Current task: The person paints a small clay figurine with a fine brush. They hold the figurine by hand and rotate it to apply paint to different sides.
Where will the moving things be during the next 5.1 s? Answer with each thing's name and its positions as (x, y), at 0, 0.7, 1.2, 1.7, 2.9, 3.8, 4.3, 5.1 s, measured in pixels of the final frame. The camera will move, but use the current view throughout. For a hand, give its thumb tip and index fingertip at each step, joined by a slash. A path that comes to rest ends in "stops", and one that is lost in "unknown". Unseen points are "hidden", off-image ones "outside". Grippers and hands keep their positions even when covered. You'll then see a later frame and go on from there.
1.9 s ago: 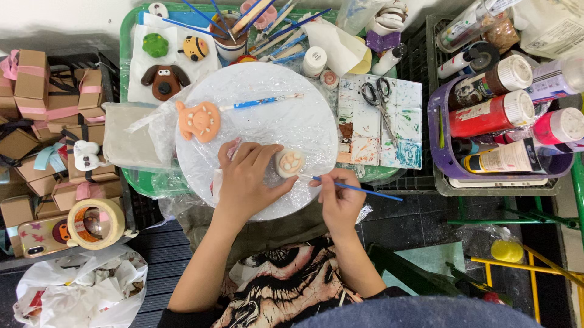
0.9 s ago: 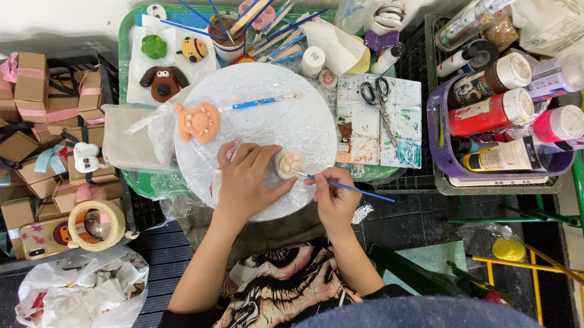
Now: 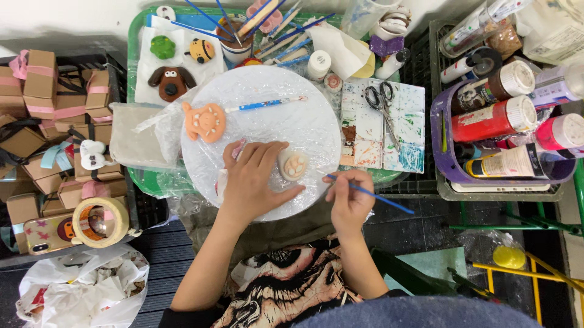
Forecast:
thin blue paintbrush: (365, 191) (310, 207) (322, 199) (362, 197) (349, 200) (357, 197) (359, 197) (347, 202)
crumpled paint-stained tissue: (231, 167) (253, 165) (254, 165) (239, 164) (239, 164) (239, 164) (239, 164) (249, 168)
left hand: (302, 185)/(284, 145) (251, 187)/(246, 165) (252, 187)/(247, 166) (297, 187)/(284, 156) (289, 184)/(286, 151) (296, 183)/(283, 155) (296, 184)/(283, 156) (256, 192)/(238, 159)
right hand: (342, 178)/(344, 177) (284, 192)/(289, 189) (297, 193)/(301, 190) (338, 183)/(342, 181) (325, 188)/(326, 185) (333, 185)/(335, 183) (336, 183)/(337, 180) (325, 197)/(329, 194)

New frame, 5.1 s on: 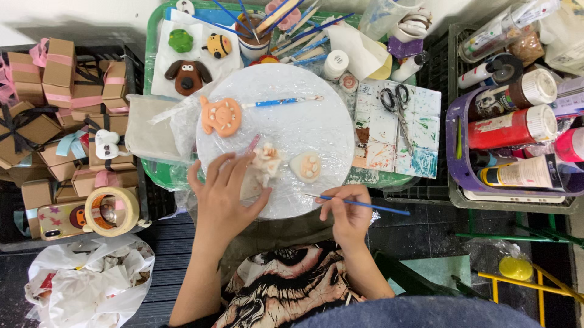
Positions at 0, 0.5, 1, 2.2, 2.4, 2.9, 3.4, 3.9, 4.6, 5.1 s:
thin blue paintbrush: (358, 203) (313, 223) (329, 227) (374, 203) (372, 198) (375, 199) (365, 205) (374, 205) (371, 206) (369, 209)
left hand: (268, 189)/(252, 155) (267, 185)/(258, 167) (268, 187)/(257, 167) (307, 181)/(312, 147) (308, 181)/(309, 148) (309, 183)/(301, 150) (310, 184)/(303, 150) (312, 187)/(302, 154) (310, 188)/(301, 158) (316, 189)/(301, 158)
right hand: (336, 197)/(340, 194) (291, 204)/(297, 203) (304, 209)/(311, 209) (346, 188)/(351, 188) (345, 184)/(350, 183) (350, 184)/(353, 185) (338, 190)/(341, 192) (348, 187)/(351, 188) (345, 188)/(348, 191) (343, 189)/(345, 192)

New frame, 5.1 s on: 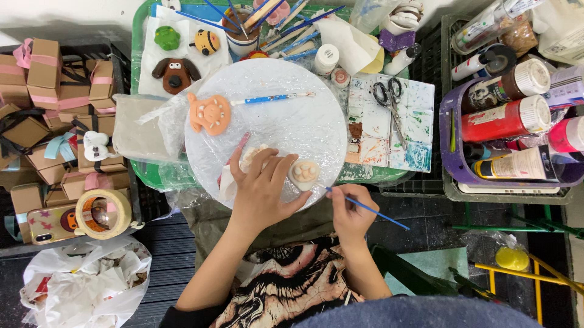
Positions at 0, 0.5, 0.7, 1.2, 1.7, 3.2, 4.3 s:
thin blue paintbrush: (363, 206) (402, 201) (413, 177) (396, 169) (394, 163) (352, 214) (362, 205)
right hand: (336, 187)/(339, 190) (373, 176)/(375, 180) (391, 165)/(394, 168) (373, 162)/(379, 165) (375, 156)/(381, 163) (324, 195)/(326, 195) (333, 186)/(335, 188)

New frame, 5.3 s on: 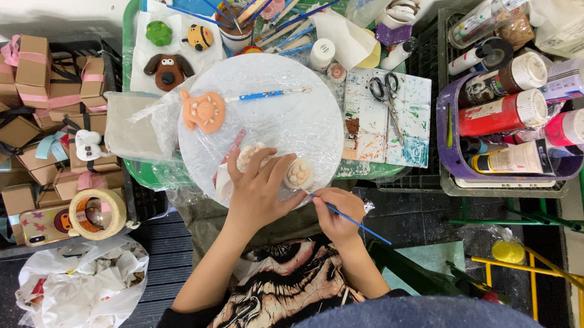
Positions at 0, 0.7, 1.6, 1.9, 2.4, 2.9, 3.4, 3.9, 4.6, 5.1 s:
thin blue paintbrush: (347, 217) (351, 212) (390, 161) (385, 157) (398, 182) (349, 224) (345, 223) (344, 223) (346, 226) (358, 211)
right hand: (316, 195)/(322, 195) (318, 191)/(324, 192) (370, 149)/(371, 157) (367, 148)/(370, 155) (383, 165)/(377, 166) (325, 207)/(325, 199) (322, 205)/(323, 199) (322, 204)/(323, 197) (323, 206)/(324, 199) (339, 197)/(333, 193)

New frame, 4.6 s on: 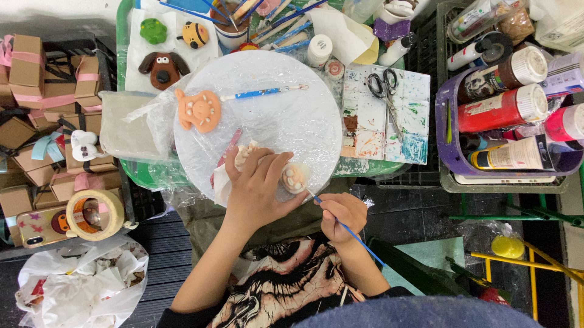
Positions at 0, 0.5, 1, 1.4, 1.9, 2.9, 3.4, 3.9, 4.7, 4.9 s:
thin blue paintbrush: (345, 227) (357, 211) (360, 208) (357, 207) (356, 207) (360, 204) (353, 210) (350, 208) (390, 158) (390, 158)
small white clay paw figurine: (295, 177) (295, 177) (298, 177) (298, 178) (297, 178) (291, 164) stops
left hand: (306, 190)/(289, 155) (305, 190)/(290, 155) (305, 191)/(291, 156) (305, 191)/(292, 156) (302, 191)/(293, 156) (296, 178)/(278, 149) (299, 186)/(285, 148) stops
right hand: (322, 207)/(323, 200) (338, 198)/(332, 194) (342, 198)/(332, 193) (340, 196)/(331, 191) (338, 195)/(329, 193) (330, 189)/(338, 189) (324, 193)/(329, 194) (324, 189)/(329, 191) (375, 148)/(377, 155) (375, 149)/(377, 154)

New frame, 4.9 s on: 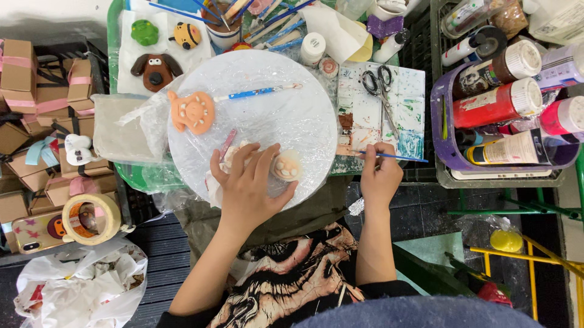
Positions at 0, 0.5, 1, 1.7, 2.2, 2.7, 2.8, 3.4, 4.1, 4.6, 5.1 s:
thin blue paintbrush: (385, 155) (383, 157) (353, 170) (353, 166) (352, 168) (355, 169) (358, 169) (362, 170) (350, 178) stops
right hand: (370, 146)/(373, 151) (370, 147)/(373, 150) (340, 166)/(332, 169) (336, 162)/(330, 164) (333, 164)/(327, 166) (336, 163)/(330, 163) (340, 163)/(333, 165) (346, 164)/(339, 165) (332, 173)/(326, 174) (330, 170)/(324, 170) (327, 174)/(321, 176)

